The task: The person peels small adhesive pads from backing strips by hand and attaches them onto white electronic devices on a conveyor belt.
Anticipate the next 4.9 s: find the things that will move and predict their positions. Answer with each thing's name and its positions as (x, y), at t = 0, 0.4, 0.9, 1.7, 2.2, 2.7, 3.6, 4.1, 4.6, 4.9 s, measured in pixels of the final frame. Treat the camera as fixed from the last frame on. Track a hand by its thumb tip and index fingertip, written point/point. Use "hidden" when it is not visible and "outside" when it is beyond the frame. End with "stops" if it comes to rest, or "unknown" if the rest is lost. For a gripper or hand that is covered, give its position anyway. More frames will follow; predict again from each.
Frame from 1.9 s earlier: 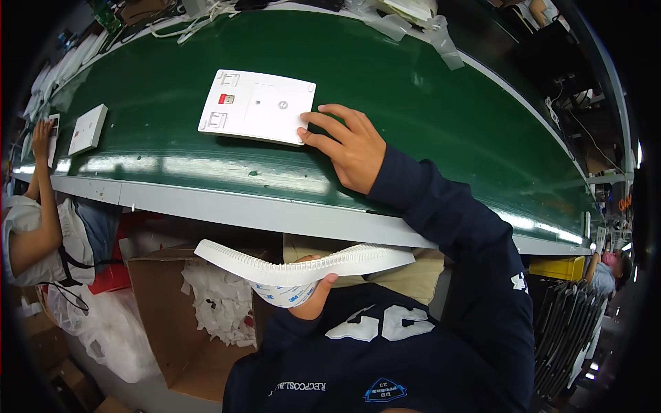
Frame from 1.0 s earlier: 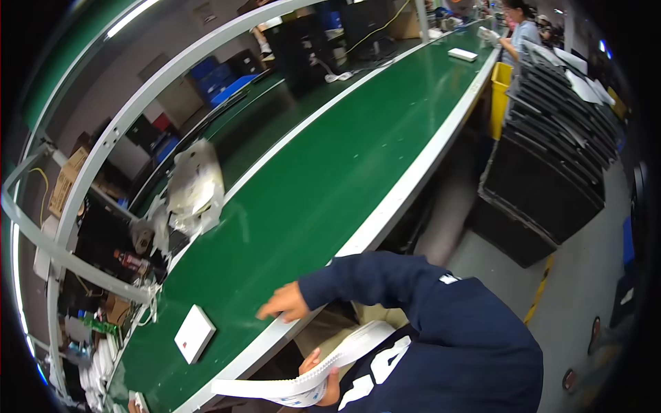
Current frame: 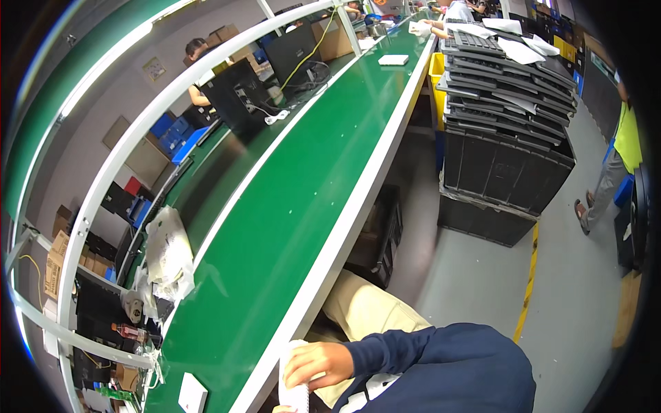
white backing strip of adhesive pads: (293, 384) (296, 371) (296, 347) (291, 342) (287, 356) (296, 360) stops
left hand: outside (298, 412)/(300, 403) (304, 356)/(301, 346) (301, 340)/(291, 334) (299, 366)/(287, 361) (309, 368)/(295, 363) (318, 358)/(291, 354) stops
right hand: (309, 394)/(289, 387) (308, 371)/(294, 365) (306, 333)/(301, 325) (305, 327)/(297, 318) (310, 355)/(298, 345) (310, 358)/(298, 343) (311, 340)/(306, 329) (307, 335)/(305, 327) stops

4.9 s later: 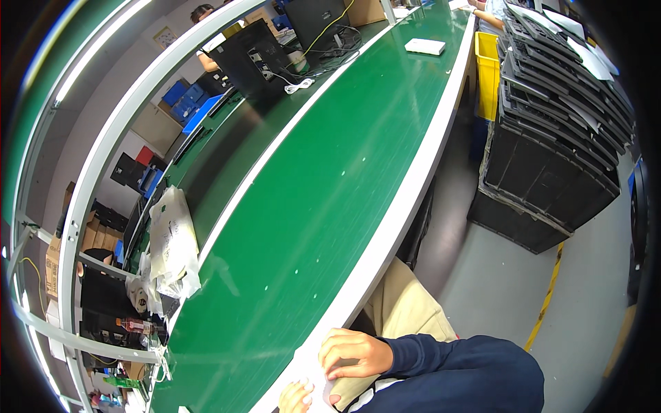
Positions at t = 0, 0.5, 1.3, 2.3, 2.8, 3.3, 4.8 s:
white backing strip of adhesive pads: (319, 395) (319, 396) (321, 396) (325, 399) (323, 399) (327, 397) (322, 411)

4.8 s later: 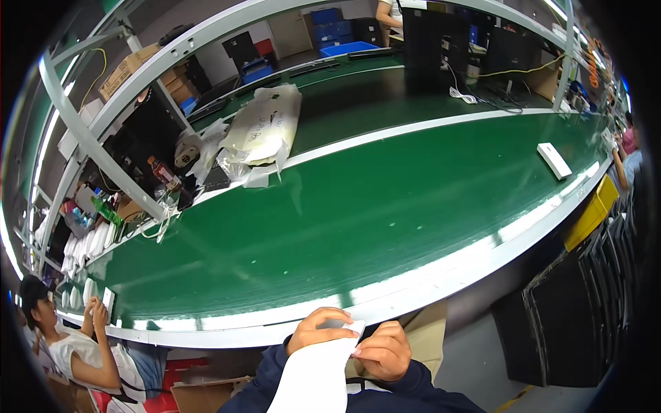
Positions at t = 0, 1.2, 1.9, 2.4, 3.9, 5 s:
white backing strip of adhesive pads: (313, 380) (313, 354) (316, 353) (316, 348) hidden (318, 376)
small white adhesive pad: (354, 352) (369, 275) (369, 279) (369, 278) hidden (376, 276)
left hand: (349, 348)/(352, 331) (349, 347)/(341, 322) stops
right hand: (352, 350)/(357, 350) (377, 283)/(378, 278) stops

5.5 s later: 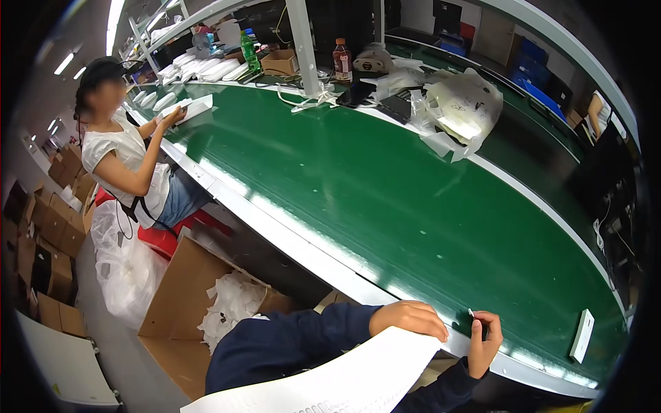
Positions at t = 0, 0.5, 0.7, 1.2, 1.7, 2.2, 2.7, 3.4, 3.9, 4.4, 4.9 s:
white backing strip of adhesive pads: (346, 386) (347, 383) (347, 383) (344, 375) (345, 377) (350, 378) (349, 376) (347, 377) (348, 376) (360, 352) (346, 379)
left hand: (426, 341)/(440, 338) (425, 341)/(440, 337) (425, 341)/(439, 337) (422, 349)/(438, 332) (421, 345)/(437, 338) (422, 351)/(439, 335) (426, 341)/(438, 336) (427, 342)/(434, 339) (423, 345)/(434, 337) (414, 354)/(429, 335) (422, 348)/(437, 335)
right hand: (477, 319)/(477, 318) (475, 321)/(476, 318) (475, 322)/(476, 319) (474, 323)/(475, 320) (474, 323)/(474, 321) (473, 323)/(474, 321) (472, 324)/(473, 322) (473, 323)/(474, 321) (471, 327)/(476, 323) (464, 324)/(468, 318) (473, 328)/(481, 315)

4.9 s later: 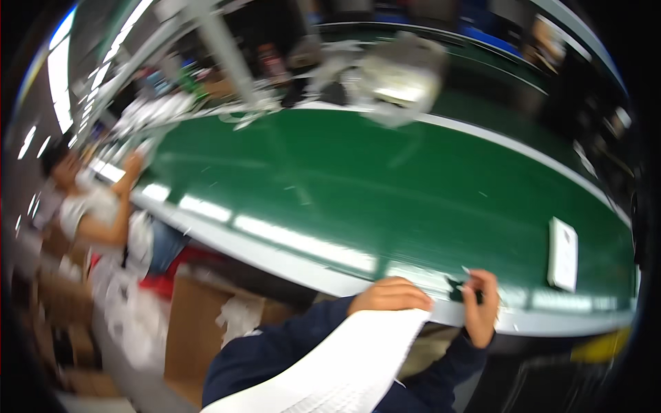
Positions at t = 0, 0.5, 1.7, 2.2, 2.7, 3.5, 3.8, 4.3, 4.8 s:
white backing strip of adhesive pads: (343, 372) (333, 387) (356, 319) (357, 313) (347, 331) (345, 366) (342, 372) (296, 376) (271, 386)
white rectangular electronic device: (563, 254) (563, 254) (563, 254) (563, 254) (563, 254) (563, 254) (563, 254) (563, 254) (511, 232)
small white adhesive pad: (466, 269) (467, 271) (447, 261) (450, 260) (463, 252) hidden hidden hidden (530, 224)
left hand: (413, 324)/(424, 308) (416, 314)/(427, 309) (399, 321)/(407, 298) (395, 321)/(401, 297) (401, 322)/(409, 299) (416, 314)/(425, 301) (416, 316)/(423, 301) (368, 304)/(370, 285) (337, 323)/(334, 309)
right hand: (466, 289)/(470, 274) (468, 286)/(471, 273) (449, 280)/(454, 265) (447, 279)/(455, 266) (451, 280)/(465, 256) (465, 322)/(495, 316) (469, 332)/(501, 324) (488, 336)/(519, 325) (500, 262)/(528, 230)

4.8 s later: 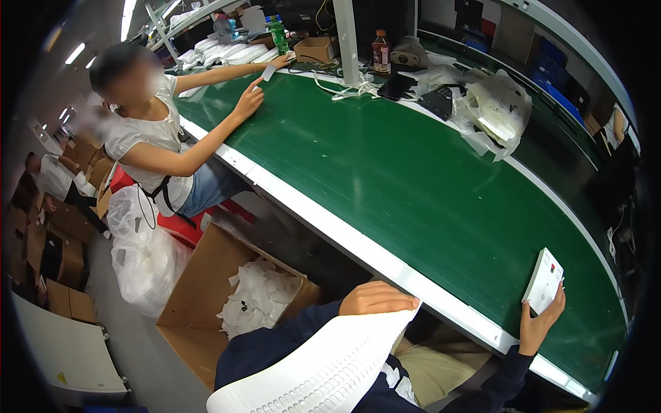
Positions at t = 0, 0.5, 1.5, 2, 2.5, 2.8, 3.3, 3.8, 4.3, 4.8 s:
white backing strip of adhesive pads: (318, 372) (317, 375) (323, 376) (321, 378) (318, 383) (322, 386) (325, 400) (347, 362) (343, 359) (334, 353)
white rectangular electronic device: (543, 281) (541, 271) hidden hidden (565, 320) (563, 321) (562, 311) (548, 312) stops
small white adhesive pad: (563, 279) (564, 255) hidden hidden (593, 322) (592, 325) (585, 297) (590, 280) (621, 277) (568, 277)
left hand: (405, 319)/(409, 305) (408, 327)/(415, 313) (406, 330)/(421, 317) (411, 337)/(424, 326) (411, 343)/(424, 333) (412, 350)/(425, 342) (411, 380)/(427, 372) (399, 375)/(412, 359) (389, 377)/(404, 363) (388, 364)/(402, 349)
right hand: (530, 303)/(560, 283) (534, 283)/(564, 256) unknown

